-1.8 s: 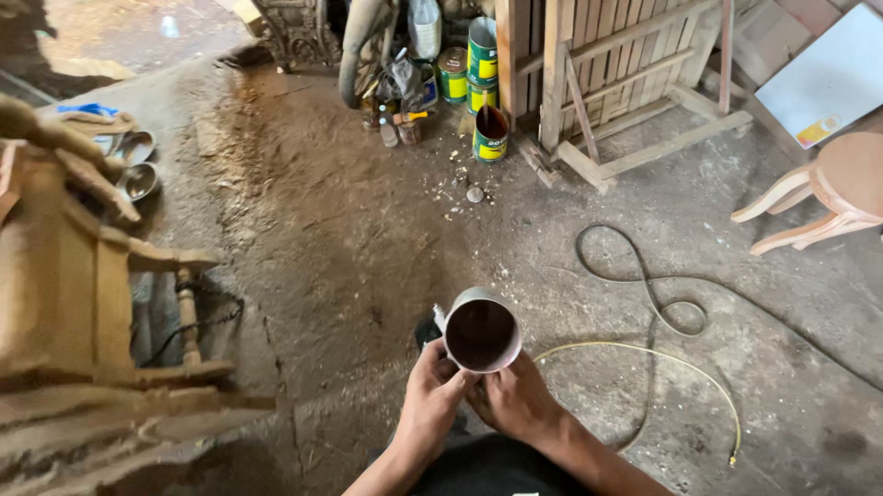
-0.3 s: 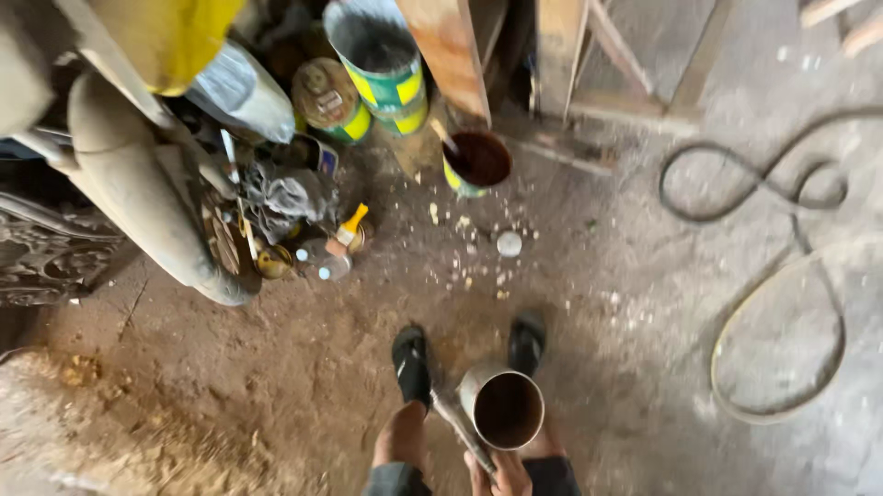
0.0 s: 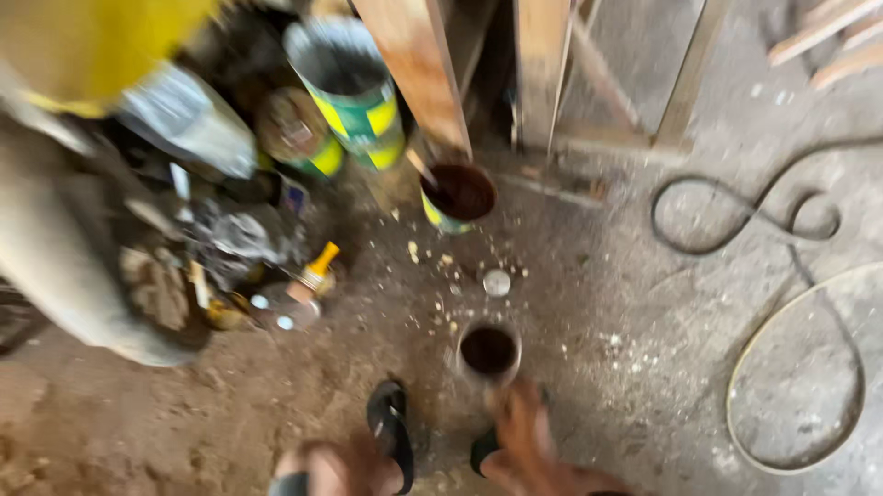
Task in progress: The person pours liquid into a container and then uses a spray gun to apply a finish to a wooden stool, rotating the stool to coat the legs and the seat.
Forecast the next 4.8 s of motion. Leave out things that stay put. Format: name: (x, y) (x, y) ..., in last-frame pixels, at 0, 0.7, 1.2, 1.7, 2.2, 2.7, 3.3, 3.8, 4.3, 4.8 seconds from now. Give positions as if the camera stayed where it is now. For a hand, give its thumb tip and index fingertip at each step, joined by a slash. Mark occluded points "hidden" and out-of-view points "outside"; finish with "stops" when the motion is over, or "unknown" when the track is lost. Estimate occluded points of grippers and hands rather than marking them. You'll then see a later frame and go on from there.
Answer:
metal spray gun with paint cup: (488, 361) (540, 205) (524, 209) (500, 204) stops
clear plastic bottle: (299, 313) (299, 321) (331, 307) (483, 297) (488, 285) (527, 266) (527, 269) (511, 267) (499, 267) (507, 270)
white bottle cap: (286, 322) hidden hidden hidden hidden (552, 274) (542, 277) hidden hidden hidden
left hand: (335, 384)/(319, 362) (279, 330)/(272, 322) (289, 302)/(287, 288) (446, 267)/(453, 254) (442, 263)/(446, 245) (505, 258)/(502, 220) (496, 252)/(502, 228) (473, 249)/(477, 228) (465, 246)/(466, 232) (481, 251)/(485, 233)
right hand: (503, 396)/(504, 380) (534, 237)/(545, 227) (518, 239)/(541, 221) (444, 296)/(471, 249) (461, 283)/(486, 246) (492, 264)/(527, 236) (505, 269)/(536, 238) (482, 273)/(517, 240) (468, 269)/(500, 236) (484, 273)/(517, 244)

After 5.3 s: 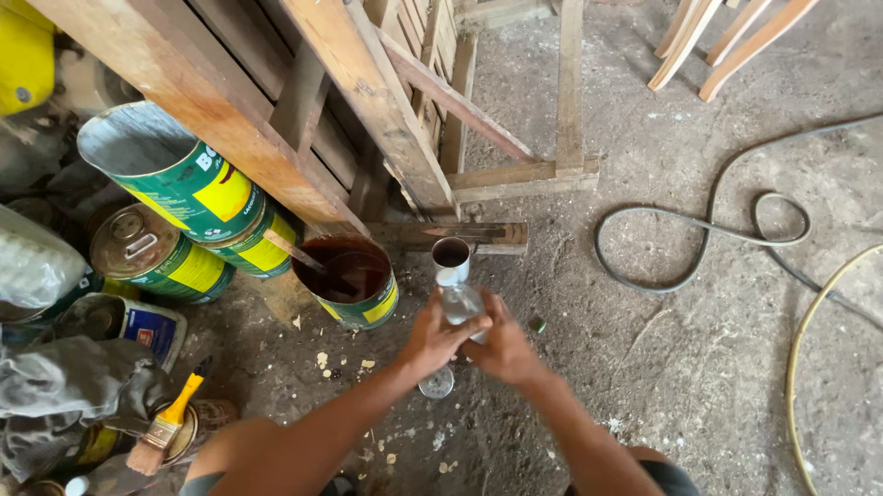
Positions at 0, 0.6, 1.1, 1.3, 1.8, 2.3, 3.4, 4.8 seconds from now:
clear plastic bottle: (465, 310) (456, 339) (459, 337) (464, 334) (457, 322) (418, 309) (430, 293) (477, 380)
white bottle cap: hidden hidden hidden hidden (457, 294) (512, 269) (493, 275) (481, 356)
left hand: (488, 323)/(468, 290) (454, 363)/(452, 321) (457, 355)/(454, 318) (460, 354)/(458, 315) (465, 348)/(459, 306) (439, 314)/(416, 289) (447, 305)/(430, 274) (491, 384)/(486, 350)
right hand: (468, 339)/(472, 288) (473, 341)/(475, 323) (477, 326)/(479, 324) (484, 325)/(484, 319) (473, 289)/(471, 286) (528, 261)/(520, 273) (502, 271)/(498, 272) (482, 365)/(488, 361)

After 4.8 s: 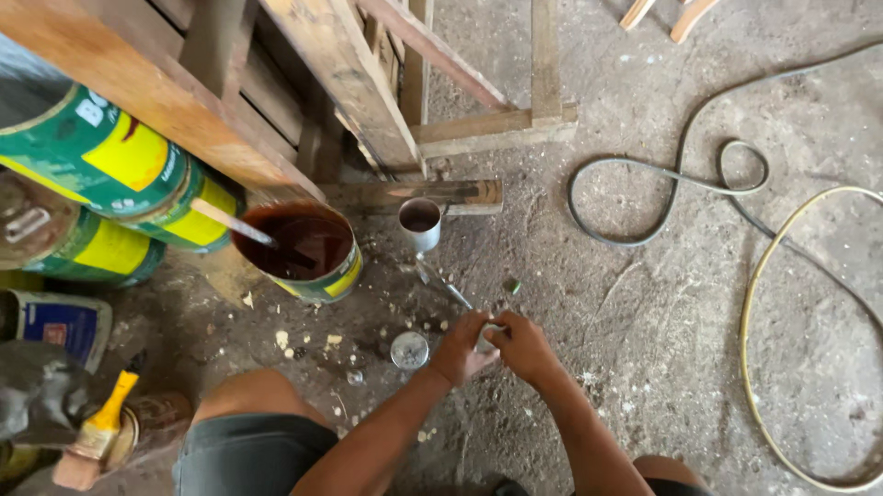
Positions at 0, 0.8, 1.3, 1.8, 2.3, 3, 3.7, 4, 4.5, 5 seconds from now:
metal spray gun with paint cup: (424, 242) (424, 242) (424, 242) (424, 242) (424, 242) (442, 263) (453, 260) (440, 293) (426, 333) (451, 363)
clear plastic bottle: (483, 349) (496, 349) (206, 397) (123, 331) (161, 340) stops
white bottle cap: (491, 329) (501, 325) (120, 429) (77, 338) (107, 353) stops
small metal spray nozzle cap: (356, 376) (356, 376) (356, 376) hidden hidden (508, 305) (552, 292) (557, 309) (523, 335) (515, 346)
left hand: (496, 351)/(492, 317) (512, 355)/(507, 318) (322, 363)/(299, 312) (210, 299)/(172, 307) (245, 342)/(225, 346) (466, 314)/(427, 287) (418, 302)/(421, 290) (405, 290)/(413, 285) (422, 308)/(421, 294) (436, 324)/(436, 313)
right hand: (488, 333)/(493, 327) (500, 327)/(505, 324) (445, 339)/(445, 309) (378, 383)/(381, 361) (396, 355)/(387, 340) (510, 297)/(517, 272) (532, 286)/(535, 261) (530, 300)/(532, 272) (497, 325)/(501, 295) (501, 335)/(500, 302)

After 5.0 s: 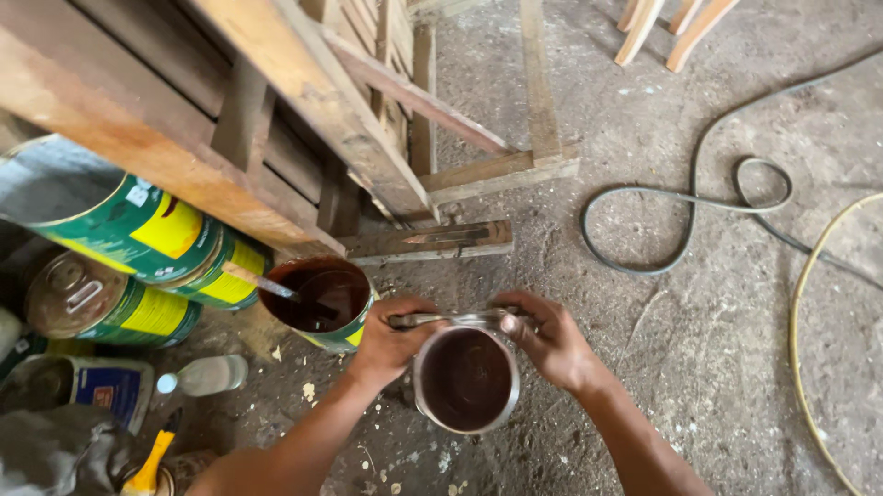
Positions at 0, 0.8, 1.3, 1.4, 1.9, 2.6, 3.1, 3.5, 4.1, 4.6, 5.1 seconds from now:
metal spray gun with paint cup: (462, 361) (489, 349) (425, 331) (422, 334) (414, 330) (407, 327) (416, 339) (402, 327) (400, 334) (388, 331) (388, 337)
small metal spray nozzle cap: (508, 318) (507, 306) (495, 311) (493, 311) (489, 307) (483, 308) (483, 318) (482, 303) (474, 304) (474, 307) (460, 310)
left hand: (444, 325)/(442, 318) (450, 320)/(449, 312) (418, 315)/(424, 306) (414, 309)/(422, 305) (400, 306)/(413, 301) (391, 301)/(406, 289) (409, 316)/(419, 307) (389, 315)/(383, 289) (389, 304)/(399, 301) (347, 293)/(384, 294) (378, 309)/(393, 307)
right hand: (502, 328)/(497, 301) (510, 299)/(503, 311) (484, 329)/(486, 300) (482, 330)/(484, 297) (476, 326)/(482, 289) (476, 308)/(476, 306) (484, 290)/(479, 306) (482, 310)/(477, 294) (468, 307)/(461, 314) (492, 288)/(478, 316) (468, 296)/(458, 309)

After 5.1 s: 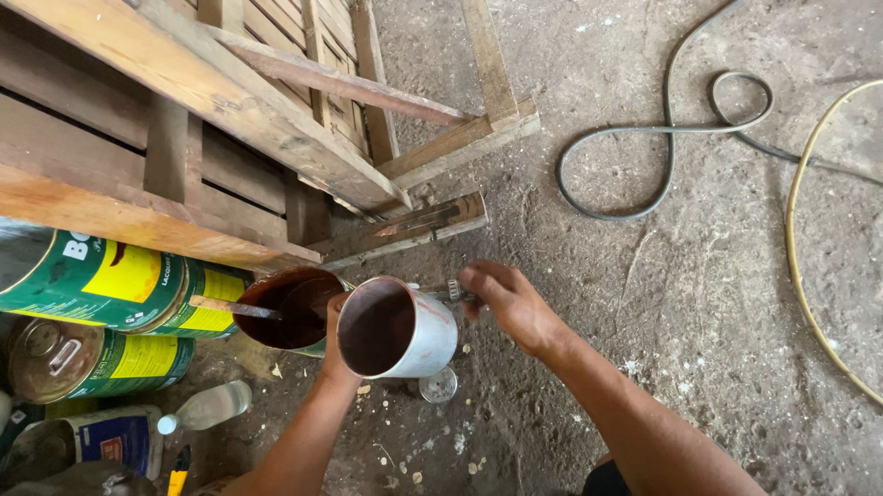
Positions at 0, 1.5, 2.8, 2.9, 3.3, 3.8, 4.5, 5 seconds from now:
metal spray gun with paint cup: (400, 327) (629, 161) outside outside outside outside hidden hidden
yellow air hose with metal coupler: (791, 220) (791, 220) outside outside hidden outside hidden hidden
left hand: (377, 304)/(393, 298) (624, 164)/(617, 171) outside outside outside outside unknown
right hand: (464, 272)/(458, 287) (828, 279)/(789, 304) outside outside unknown

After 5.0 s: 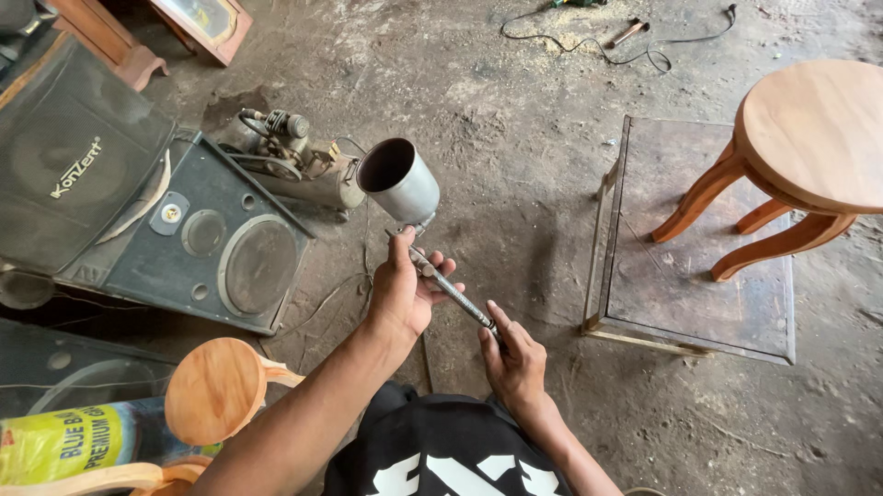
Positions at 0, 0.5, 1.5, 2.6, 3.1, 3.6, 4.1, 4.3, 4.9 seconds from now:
metal spray gun with paint cup: (407, 209) (411, 212) (481, 243) (554, 245) (557, 246) (562, 261) (604, 328) (591, 327) (575, 320)
yellow air hose with metal coupler: (497, 333) (489, 339) (501, 394) (436, 308) (436, 307) (439, 321) hidden hidden hidden
left hand: (409, 231)/(425, 246) (408, 236)/(421, 252) (469, 263)/(474, 274) (504, 322)/(515, 330) (497, 315)/(507, 323) (496, 311)/(508, 316) (480, 311)/(488, 307) (474, 318)/(477, 315) (476, 322)/(479, 320)
right hand: (483, 329)/(491, 300) (476, 338)/(486, 319) (467, 310)/(473, 267) (502, 273)/(511, 276) (503, 277)/(512, 285) (508, 292)/(511, 300) (531, 374)/(530, 372) (520, 367)/(518, 368) (514, 353)/(522, 346)

